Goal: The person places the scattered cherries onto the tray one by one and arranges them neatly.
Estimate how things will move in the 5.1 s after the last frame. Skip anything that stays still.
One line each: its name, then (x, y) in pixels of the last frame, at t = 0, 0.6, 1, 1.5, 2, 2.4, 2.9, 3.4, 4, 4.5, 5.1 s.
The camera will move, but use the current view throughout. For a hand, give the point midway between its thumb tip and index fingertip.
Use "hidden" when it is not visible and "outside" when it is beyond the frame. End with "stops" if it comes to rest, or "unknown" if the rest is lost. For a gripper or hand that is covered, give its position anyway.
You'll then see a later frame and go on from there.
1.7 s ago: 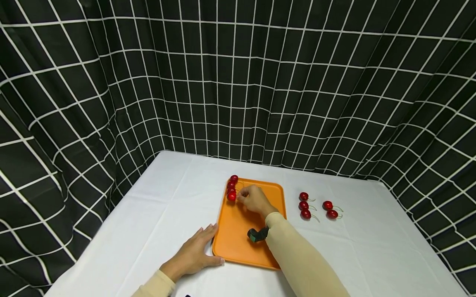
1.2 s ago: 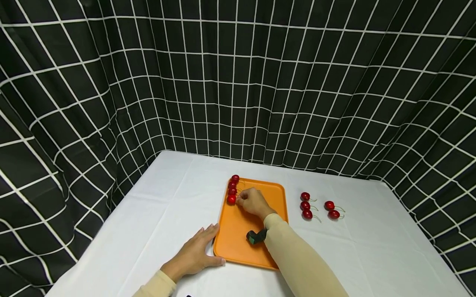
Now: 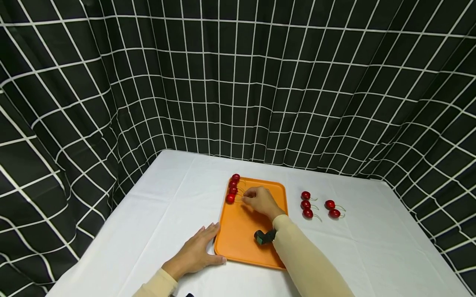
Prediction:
red cherry: (308, 214) (308, 214) (308, 214) (308, 214) (308, 214) (309, 213) (308, 211) (293, 197) (259, 192) (240, 197) (232, 204)
right hand: (247, 198) (276, 191) (310, 194) (322, 207) (322, 213) (321, 216) (321, 216) (305, 202) (271, 196) (251, 200) (243, 206)

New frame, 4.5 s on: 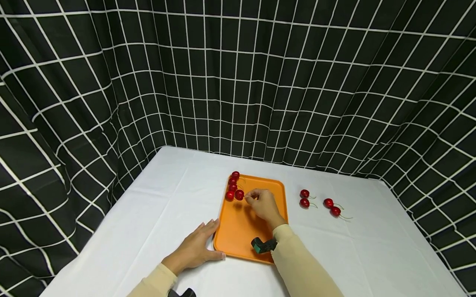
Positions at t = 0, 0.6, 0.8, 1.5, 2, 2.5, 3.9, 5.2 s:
red cherry: (239, 195) (231, 201) stops
red cherry: (335, 211) (335, 211) (335, 211) (335, 211) (335, 211) (335, 211) (335, 211) (332, 201)
right hand: (250, 198) (242, 204) (241, 205) (239, 205) (243, 204) (264, 194) (353, 207) (342, 207)

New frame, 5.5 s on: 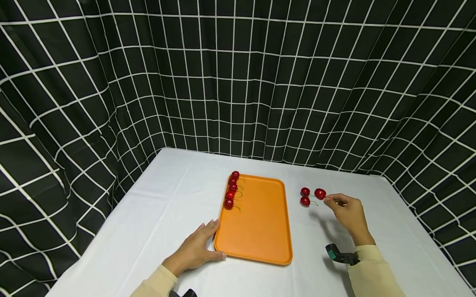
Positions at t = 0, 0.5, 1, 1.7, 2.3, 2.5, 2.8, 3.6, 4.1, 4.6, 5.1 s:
red cherry: (320, 194) (290, 192) (259, 194) (231, 203) (226, 213) stops
right hand: (330, 199) (302, 197) (270, 198) (242, 207) (237, 215) (237, 216) (237, 215) (237, 214) (247, 206) (285, 191) (328, 187)

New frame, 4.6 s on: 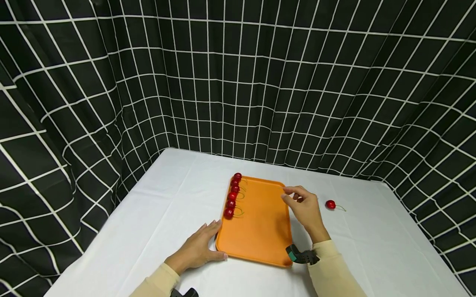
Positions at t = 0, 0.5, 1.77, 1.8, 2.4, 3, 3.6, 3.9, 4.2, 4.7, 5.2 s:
red cherry: (330, 205) (330, 205) (330, 205) (330, 205) (331, 205) (333, 197) (312, 194) (296, 196) (282, 197) (253, 201) (232, 216)
right hand: (288, 193) (330, 191) (346, 205) (346, 205) (343, 209) (345, 200) (324, 197) (309, 198) (295, 199) (266, 204) (245, 217)

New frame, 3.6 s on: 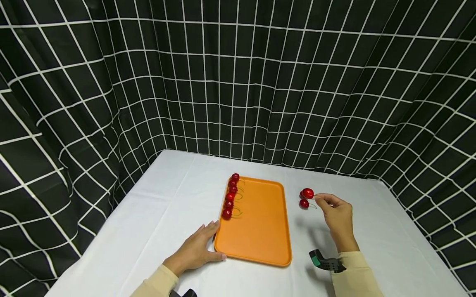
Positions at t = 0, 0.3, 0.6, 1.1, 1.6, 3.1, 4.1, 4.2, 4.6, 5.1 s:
red cherry: (308, 193) (293, 195) (279, 196) (250, 201) (230, 215) (225, 223) stops
right hand: (321, 196) (306, 197) (292, 198) (264, 204) (243, 217) (236, 222) (235, 223) (235, 223) (237, 222) (272, 194)

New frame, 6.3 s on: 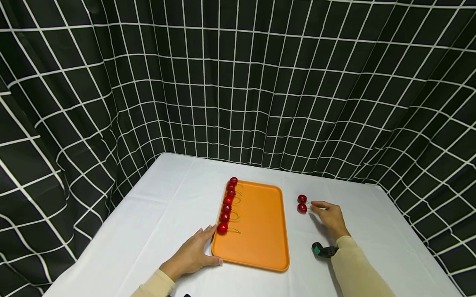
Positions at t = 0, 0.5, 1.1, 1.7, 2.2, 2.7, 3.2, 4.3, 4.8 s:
red cherry: (302, 208) (302, 208) (304, 203) (291, 194) (262, 207) (240, 221) (224, 234) (219, 239) (219, 239)
right hand: (317, 204) (315, 209) (317, 206) (304, 198) (278, 211) (256, 223) (239, 236) (234, 238) (234, 239)

